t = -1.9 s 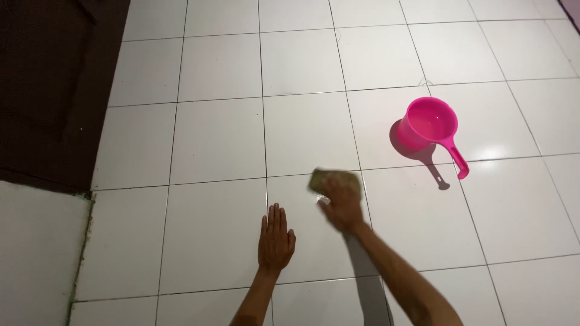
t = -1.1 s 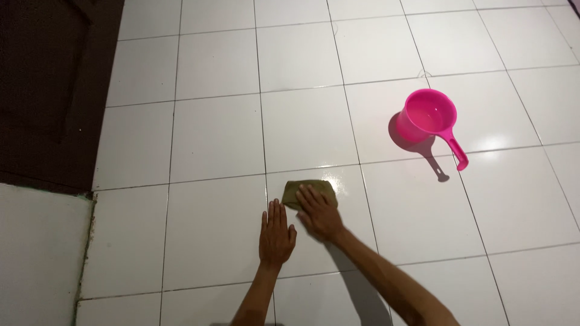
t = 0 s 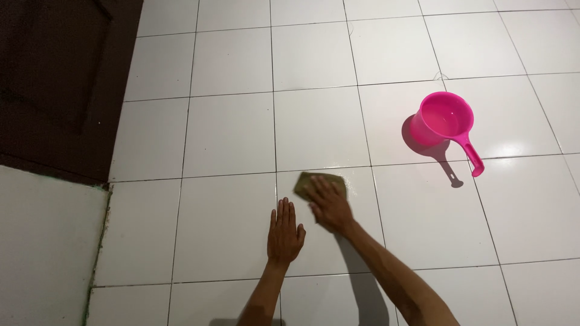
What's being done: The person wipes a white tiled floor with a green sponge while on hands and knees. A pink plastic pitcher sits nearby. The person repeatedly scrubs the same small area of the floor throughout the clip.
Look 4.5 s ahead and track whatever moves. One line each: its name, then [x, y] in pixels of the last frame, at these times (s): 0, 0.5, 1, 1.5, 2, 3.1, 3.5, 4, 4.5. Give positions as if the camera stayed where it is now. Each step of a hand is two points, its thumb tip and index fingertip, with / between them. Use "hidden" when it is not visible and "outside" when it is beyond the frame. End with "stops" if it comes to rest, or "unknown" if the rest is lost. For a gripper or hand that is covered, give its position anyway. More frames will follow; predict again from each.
green sponge cloth: [320, 188] [367, 177] [312, 187] [385, 172] [291, 171] [293, 161] [318, 162] [357, 143] [279, 157]
right hand: [309, 204]/[303, 187] [347, 179]/[354, 162] [304, 205]/[296, 189] [365, 174]/[374, 159] [282, 187]/[274, 171] [280, 176]/[278, 157] [307, 176]/[303, 158] [338, 146]/[348, 130] [269, 170]/[263, 154]

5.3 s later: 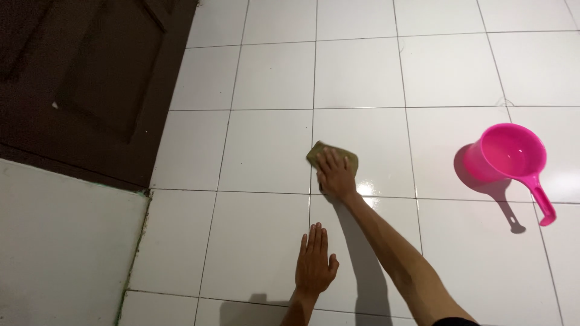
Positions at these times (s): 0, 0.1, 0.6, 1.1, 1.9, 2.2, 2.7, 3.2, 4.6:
green sponge cloth: [333, 159] [328, 173] [327, 156] [325, 193] [428, 219] [345, 212] [383, 191] [448, 212] [318, 243]
left hand: [332, 254]/[324, 229] [331, 256]/[324, 230] [332, 254]/[324, 228] [328, 254]/[322, 230] [321, 247]/[313, 225] [320, 247]/[312, 225] [317, 248]/[311, 223] [317, 247]/[309, 224] [316, 288]/[304, 265]
right hand: [318, 172]/[317, 154] [316, 188]/[312, 169] [313, 166]/[312, 149] [311, 209]/[309, 189] [403, 216]/[418, 202] [326, 223]/[328, 204] [368, 202]/[369, 184] [425, 213]/[439, 196] [303, 257]/[300, 239]

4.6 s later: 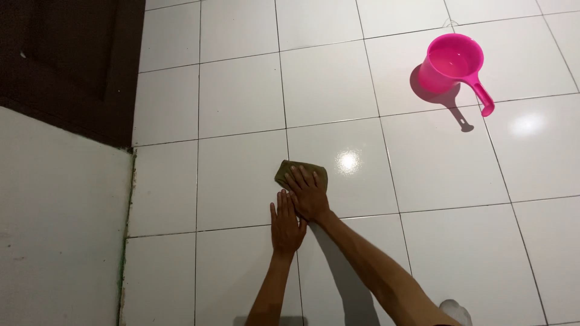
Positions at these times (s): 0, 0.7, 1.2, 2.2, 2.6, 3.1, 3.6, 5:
green sponge cloth: [301, 177] [384, 154] [304, 173] [299, 143] [304, 197] [322, 182] [327, 173] [361, 165]
left hand: [303, 214]/[290, 195] [304, 215]/[291, 197] [304, 217]/[291, 199] [309, 214]/[293, 194] [309, 216]/[292, 198] [317, 202]/[302, 186] [306, 208]/[299, 190] [311, 213]/[303, 195]
right hand: [290, 191]/[285, 174] [362, 157]/[372, 141] [292, 188]/[287, 170] [289, 159]/[284, 142] [304, 224]/[292, 210] [312, 200]/[302, 183] [318, 188]/[309, 171] [347, 177]/[346, 159]

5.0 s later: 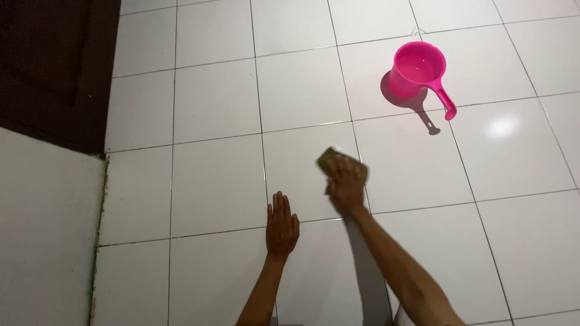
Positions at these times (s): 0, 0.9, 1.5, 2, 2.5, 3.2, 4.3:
green sponge cloth: [343, 166] [291, 182] [363, 155] [297, 175] [353, 162] [347, 169] [335, 145]
right hand: [330, 178]/[328, 160] [285, 201]/[275, 185] [346, 162]/[350, 145] [288, 192]/[283, 174] [338, 172]/[339, 153] [334, 184]/[333, 164] [321, 155]/[323, 137]

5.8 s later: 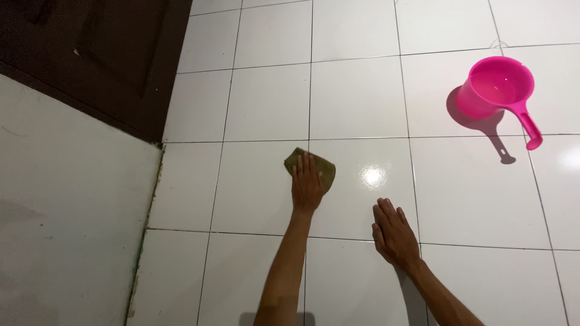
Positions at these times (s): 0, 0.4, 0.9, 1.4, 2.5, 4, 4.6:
green sponge cloth: [310, 170] [339, 226] [320, 166] [334, 186] [317, 160] [317, 196] [327, 203]
left hand: [320, 172]/[310, 155] [350, 235]/[345, 213] [333, 166]/[322, 151] [343, 192]/[339, 173] [328, 162]/[319, 146] [330, 201]/[320, 183] [339, 206]/[330, 187]
right hand: [378, 225]/[374, 207] [372, 226]/[373, 207] [370, 227]/[370, 209] [369, 227]/[370, 210] [372, 226]/[371, 208] [368, 228]/[368, 210] [368, 232]/[368, 213]

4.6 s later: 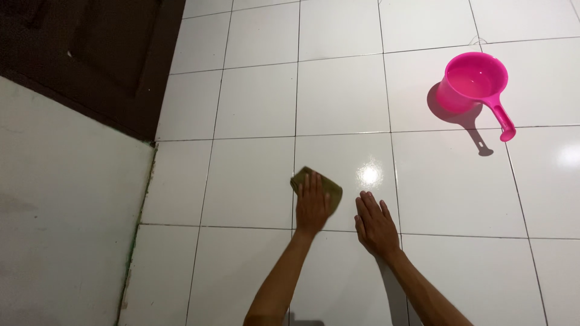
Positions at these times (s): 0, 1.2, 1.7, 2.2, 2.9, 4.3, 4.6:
green sponge cloth: [316, 190] [311, 162] [319, 169] [317, 195] [307, 152] [313, 153] [317, 170]
left hand: [328, 192]/[319, 175] [325, 162]/[312, 149] [329, 173]/[322, 156] [328, 201]/[321, 182] [317, 154]/[309, 137] [324, 155]/[315, 138] [328, 174]/[320, 157]

